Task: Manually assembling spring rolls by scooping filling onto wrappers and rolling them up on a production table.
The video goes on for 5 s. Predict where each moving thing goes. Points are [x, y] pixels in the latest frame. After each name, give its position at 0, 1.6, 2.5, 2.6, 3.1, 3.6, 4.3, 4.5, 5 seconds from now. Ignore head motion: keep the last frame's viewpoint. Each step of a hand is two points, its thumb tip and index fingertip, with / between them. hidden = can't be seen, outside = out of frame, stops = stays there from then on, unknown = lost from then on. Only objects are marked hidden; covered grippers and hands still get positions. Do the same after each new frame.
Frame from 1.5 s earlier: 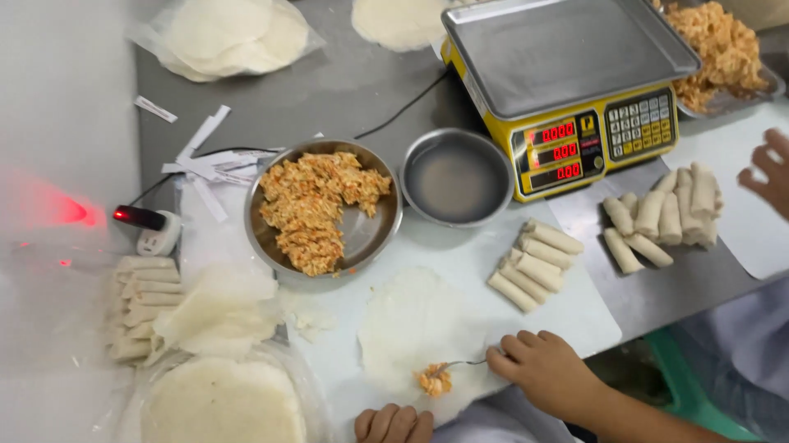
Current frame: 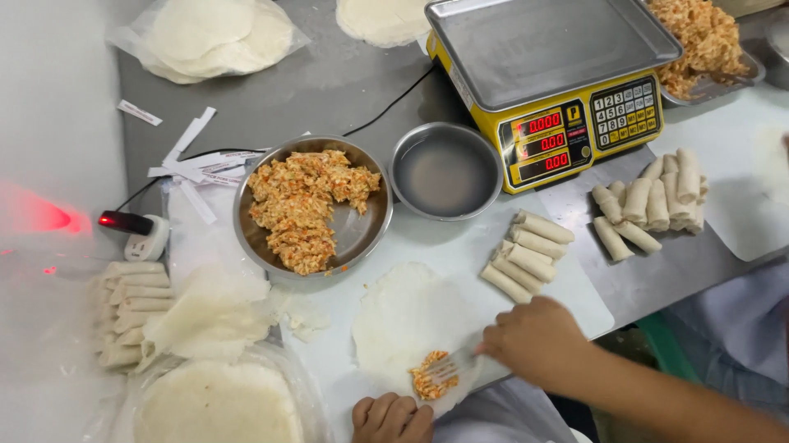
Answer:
metal fork: [466, 358] [362, 243] [458, 364] [470, 358] [455, 322] [449, 337] [364, 252] [361, 250] [369, 246]
portion of orange filling: [433, 375] [438, 374] [431, 372] [433, 373] [436, 375] [436, 375] [436, 375] [436, 375] [418, 349]
left hand: [404, 415]/[422, 424] [410, 395]/[417, 405] [417, 403]/[423, 417] [418, 404]/[423, 417] [417, 408]/[422, 415] [415, 408]/[422, 415] [406, 411]/[419, 413] [418, 391]/[413, 398] [409, 363]/[404, 336]
right hand: [478, 352]/[502, 346] [380, 227]/[386, 236] [465, 355]/[491, 353] [478, 348]/[502, 348] [458, 323]/[482, 324] [452, 335]/[477, 334] [398, 266]/[372, 244] [371, 259]/[352, 243] [445, 355]/[422, 340]

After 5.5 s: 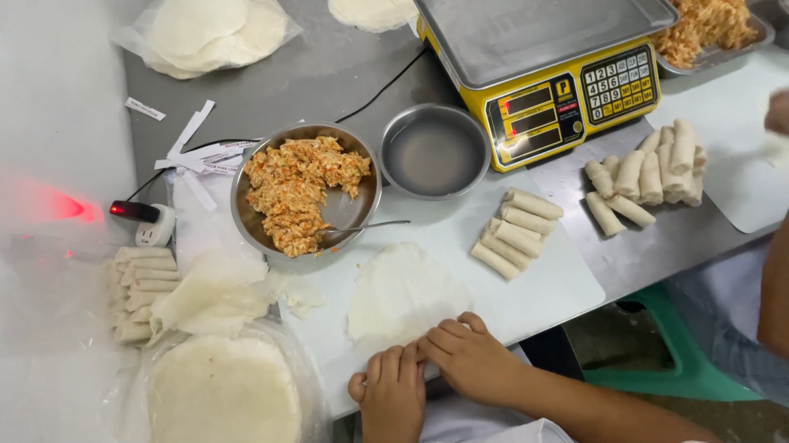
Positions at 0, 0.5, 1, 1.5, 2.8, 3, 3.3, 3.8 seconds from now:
spring roll wrapper with filling: [409, 314] [404, 310] [403, 305] [402, 306] [396, 290] [399, 296] stops
left hand: [421, 363]/[414, 344] [398, 345]/[391, 343] [396, 361]/[389, 345] [365, 353]/[377, 346] [405, 348]/[415, 336] [406, 350]/[415, 338] [407, 349]/[416, 339] [413, 342]/[419, 339]
right hand: [441, 360]/[423, 349] [422, 328]/[427, 313] [454, 353]/[435, 316] [458, 332]/[430, 315] [411, 321]/[396, 290] [399, 273]/[388, 242] [401, 273]/[387, 243] [388, 280]/[366, 259]

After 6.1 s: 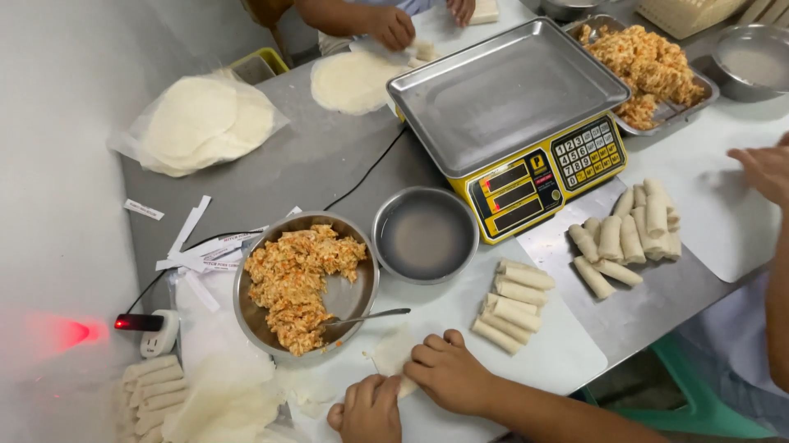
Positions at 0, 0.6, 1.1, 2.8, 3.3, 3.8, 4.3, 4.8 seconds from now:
spring roll wrapper with filling: [399, 374] [400, 367] [395, 360] [502, 315] [522, 299] stops
left hand: [392, 390]/[398, 379] [391, 377]/[393, 362] [391, 379]/[389, 354] unknown
right hand: [496, 306]/[487, 310] [420, 365]/[419, 367] [416, 354]/[401, 346] [509, 336]/[507, 309] [531, 319]/[523, 296] [519, 371]/[501, 355] [505, 389]/[486, 378] [496, 399]/[476, 392]

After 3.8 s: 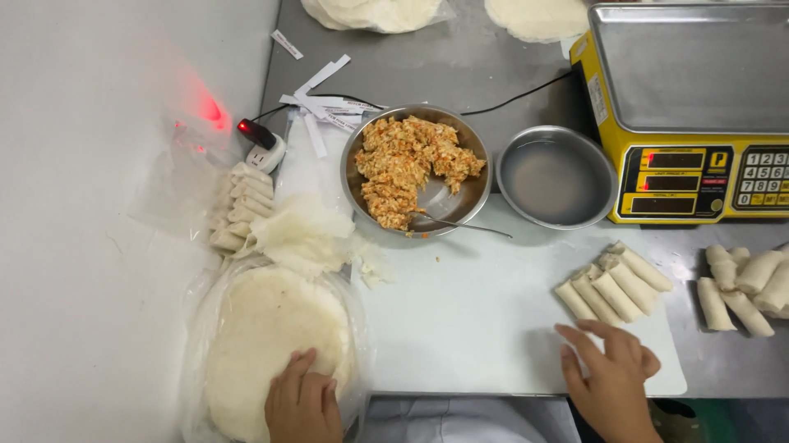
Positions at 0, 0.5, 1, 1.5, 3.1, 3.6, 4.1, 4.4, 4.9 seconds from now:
thin bunch of round wrappers: [279, 347] [279, 347] [280, 347] [278, 346] hidden hidden [383, 342] [465, 347] [453, 357]
left hand: [329, 381]/[328, 387] [340, 367]/[323, 359] [323, 363]/[327, 360] [329, 362]/[309, 362] unknown
right hand: [569, 353]/[559, 330] [544, 363]/[531, 343] [529, 367]/[513, 351] [514, 370]/[498, 355] [330, 385]/[307, 349] [329, 385]/[306, 348] [487, 388]/[458, 362] [506, 396]/[500, 367] [521, 372]/[514, 369]

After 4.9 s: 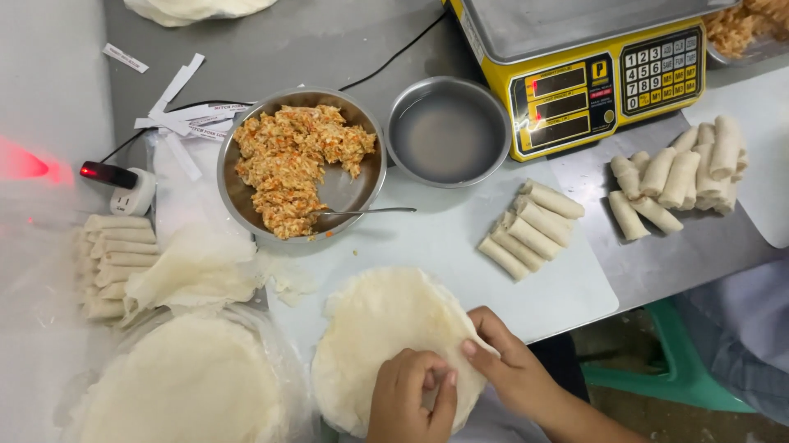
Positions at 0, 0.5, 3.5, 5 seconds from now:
thin bunch of round wrappers: [397, 351] [425, 338] [561, 323] [588, 347]
left hand: [449, 376]/[446, 377] [459, 405]/[441, 380] [363, 345]/[345, 324] unknown
right hand: [465, 345]/[460, 343] [476, 430]/[469, 412] [642, 321]/[626, 280] [688, 319]/[666, 287]

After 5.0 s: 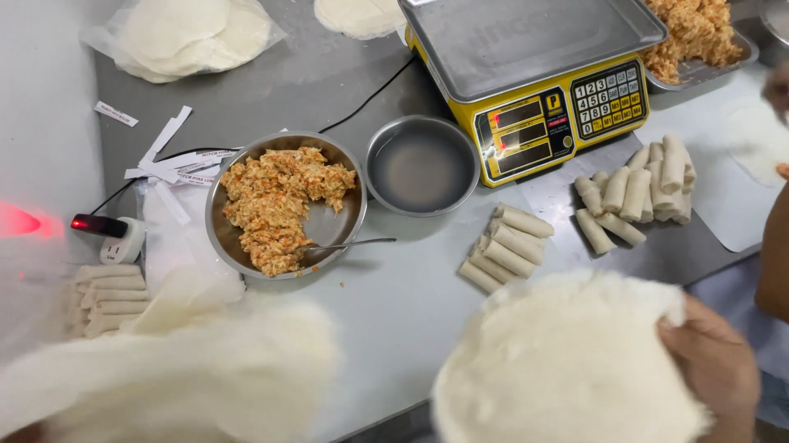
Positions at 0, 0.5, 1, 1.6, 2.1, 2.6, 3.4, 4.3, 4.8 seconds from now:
thin bunch of round wrappers: [570, 367] [409, 363] [377, 366] [394, 371] [394, 371] [394, 371] [394, 371] [402, 378] outside
torn wrapper sheet: hidden hidden [402, 348] [427, 377] [461, 364] [566, 330] [394, 308] [181, 329] [181, 329]
right hand: [661, 331]/[638, 302] [475, 327]/[463, 311] [477, 366]/[431, 360] [475, 386]/[479, 382] [541, 338]/[544, 339] [596, 324]/[589, 313] [411, 303]/[401, 290] [425, 290]/[404, 281] [465, 274]/[446, 270]

